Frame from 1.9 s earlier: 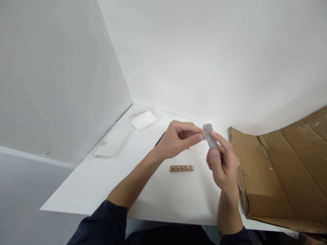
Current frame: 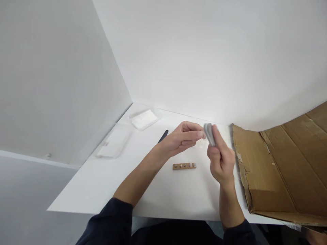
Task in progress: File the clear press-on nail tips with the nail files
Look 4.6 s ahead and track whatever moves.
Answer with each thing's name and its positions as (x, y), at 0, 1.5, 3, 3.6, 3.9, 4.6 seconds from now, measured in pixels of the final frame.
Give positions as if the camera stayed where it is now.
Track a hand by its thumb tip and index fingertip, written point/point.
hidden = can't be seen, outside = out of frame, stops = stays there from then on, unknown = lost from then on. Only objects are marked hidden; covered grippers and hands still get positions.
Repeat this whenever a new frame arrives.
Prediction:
grey nail buffer: (211, 137) (213, 128) (214, 129) (226, 141) (226, 141) (230, 141)
clear press-on nail tip: (204, 135) (205, 127) (203, 128) (210, 144) (211, 145) (214, 136)
left hand: (207, 134)/(197, 142) (203, 128)/(204, 133) (204, 129)/(198, 138) (212, 147)/(206, 151) (214, 147)/(206, 152) (211, 134)/(210, 138)
right hand: (213, 144)/(211, 123) (213, 137)/(212, 117) (215, 141)/(215, 121) (214, 138)/(213, 145) (213, 138)/(215, 147) (219, 135)/(219, 144)

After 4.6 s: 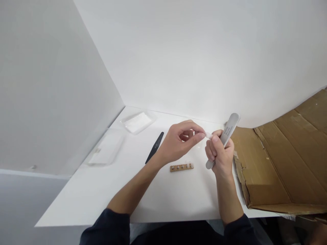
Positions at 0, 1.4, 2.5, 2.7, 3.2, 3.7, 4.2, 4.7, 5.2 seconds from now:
grey nail buffer: (224, 140) (208, 130) (227, 135) (222, 137) (224, 139) (224, 138) (225, 138) (212, 158) (210, 157)
clear press-on nail tip: (208, 135) (204, 135) (211, 140) (209, 144) (209, 144) (208, 144) (186, 162) (184, 166) (184, 166)
left hand: (205, 134)/(205, 138) (210, 137)/(201, 141) (212, 144)/(207, 129) (211, 147)/(209, 141) (209, 146)/(210, 143) (206, 148)/(211, 144) (186, 165)/(185, 160) (183, 168)/(183, 164) (183, 168)/(184, 165)
right hand: (213, 134)/(214, 143) (210, 140)/(208, 121) (204, 144)/(210, 137) (202, 151)/(207, 142) (208, 149)/(208, 142) (208, 145)/(207, 127) (223, 137)/(214, 128) (218, 146)/(205, 149) (215, 146)/(203, 149)

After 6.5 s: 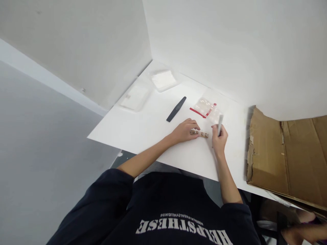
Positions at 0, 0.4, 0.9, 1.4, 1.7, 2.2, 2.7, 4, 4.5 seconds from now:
grey nail buffer: (219, 127) (221, 128) (217, 131) (219, 132) (231, 128) (241, 130) (241, 130) (236, 129) (236, 128)
left hand: (199, 135)/(199, 132) (199, 134)/(199, 132) (198, 134)/(198, 133) (198, 135)/(198, 133) (198, 135)/(199, 132) (196, 121)/(197, 119) (211, 112)/(213, 113) (213, 114)/(215, 113) (238, 107)/(230, 112)
right hand: (214, 125)/(213, 129) (222, 120)/(216, 132) (217, 124)/(211, 134) (218, 125)/(210, 134) (236, 121)/(225, 131) (253, 124)/(242, 127) (250, 125)/(242, 126) (243, 122)/(237, 124) (244, 121)/(236, 124)

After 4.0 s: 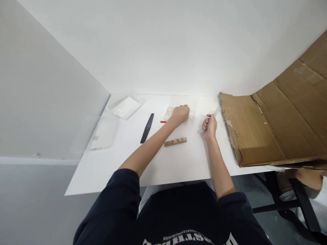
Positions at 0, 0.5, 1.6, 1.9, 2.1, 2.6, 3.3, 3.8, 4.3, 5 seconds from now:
grey nail buffer: (210, 120) (209, 120) (191, 130) stops
black nail file: (147, 128) (147, 128) (147, 128) (147, 128) (146, 127) (154, 103) (179, 82) (178, 81) (183, 80) (183, 80)
clear press-on nail tip: hidden (191, 110) (165, 134) (154, 126) (155, 116) (175, 96) (177, 91) (178, 91) (182, 90) (178, 94)
left hand: (186, 116)/(188, 115) (190, 104)/(189, 111) (165, 132)/(167, 136) (154, 126)/(155, 121) (149, 129)/(145, 125) (155, 112)/(148, 107) (171, 96)/(174, 88) (170, 94)/(179, 90) (171, 97)/(181, 89) (172, 97)/(181, 88)
right hand: (213, 112)/(209, 116) (212, 111)/(208, 116) (165, 133)/(168, 134) (152, 126)/(159, 127) (156, 112)/(161, 118) (178, 98)/(177, 98) (178, 93)/(181, 94) (177, 94)/(182, 94) (178, 92)/(184, 97) (177, 97)/(181, 100)

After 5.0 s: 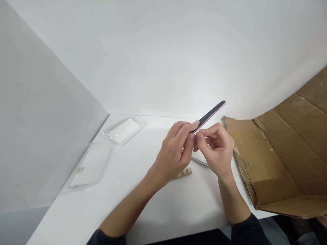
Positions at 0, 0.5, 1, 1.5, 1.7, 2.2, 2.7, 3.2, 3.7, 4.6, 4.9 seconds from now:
black nail file: (205, 118) (198, 118) (199, 117) (198, 118) (199, 118) (200, 119) (198, 119) (201, 120) stops
clear press-on nail tip: (198, 132) (204, 127) (199, 130) (198, 126) (199, 126) (197, 128) (194, 128) (197, 128) stops
left hand: (190, 135)/(203, 126) (188, 129)/(198, 126) (187, 129)/(194, 129) (189, 125)/(195, 129) (189, 126)/(195, 129) (190, 127)/(197, 129) (189, 127)/(196, 125) stops
right hand: (197, 135)/(202, 139) (205, 131)/(209, 132) (201, 132)/(203, 132) (198, 129)/(202, 130) (197, 130)/(203, 133) (195, 131)/(200, 134) (193, 127)/(196, 132) (198, 127)/(198, 133) (197, 125)/(198, 133) stops

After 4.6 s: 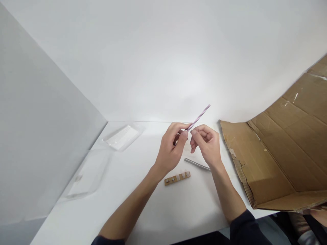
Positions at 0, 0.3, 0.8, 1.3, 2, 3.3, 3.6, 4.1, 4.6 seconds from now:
right hand: (191, 130)/(193, 137) (193, 128)/(194, 136) (191, 130)/(192, 137) (192, 130)/(192, 136) (190, 132)/(192, 139) (197, 133)/(197, 135) (196, 133)/(195, 135) (190, 132)/(193, 137) (191, 130)/(193, 136)

